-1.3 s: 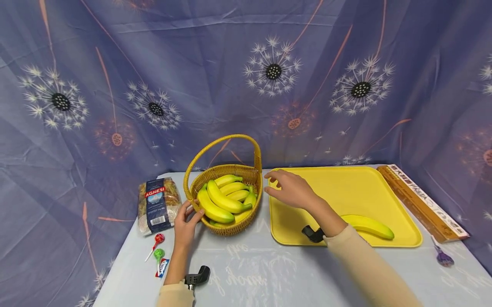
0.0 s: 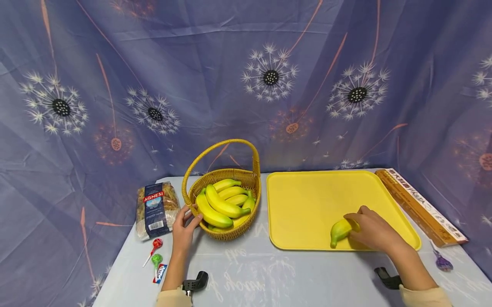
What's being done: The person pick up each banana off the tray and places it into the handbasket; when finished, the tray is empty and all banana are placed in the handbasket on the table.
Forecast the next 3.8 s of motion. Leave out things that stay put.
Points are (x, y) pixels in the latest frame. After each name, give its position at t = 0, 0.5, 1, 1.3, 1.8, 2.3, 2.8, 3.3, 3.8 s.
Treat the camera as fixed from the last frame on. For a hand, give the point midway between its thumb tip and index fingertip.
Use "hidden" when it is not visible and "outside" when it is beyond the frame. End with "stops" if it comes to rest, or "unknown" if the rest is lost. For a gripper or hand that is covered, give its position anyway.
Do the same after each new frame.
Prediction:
yellow banana: (352, 224) (342, 218) (331, 214) (315, 205) (284, 198) (255, 193) (238, 191) (230, 194) hidden
right hand: (349, 228) (341, 220) (332, 211) (315, 203) (281, 196) (250, 188) (231, 183) (223, 189) unknown

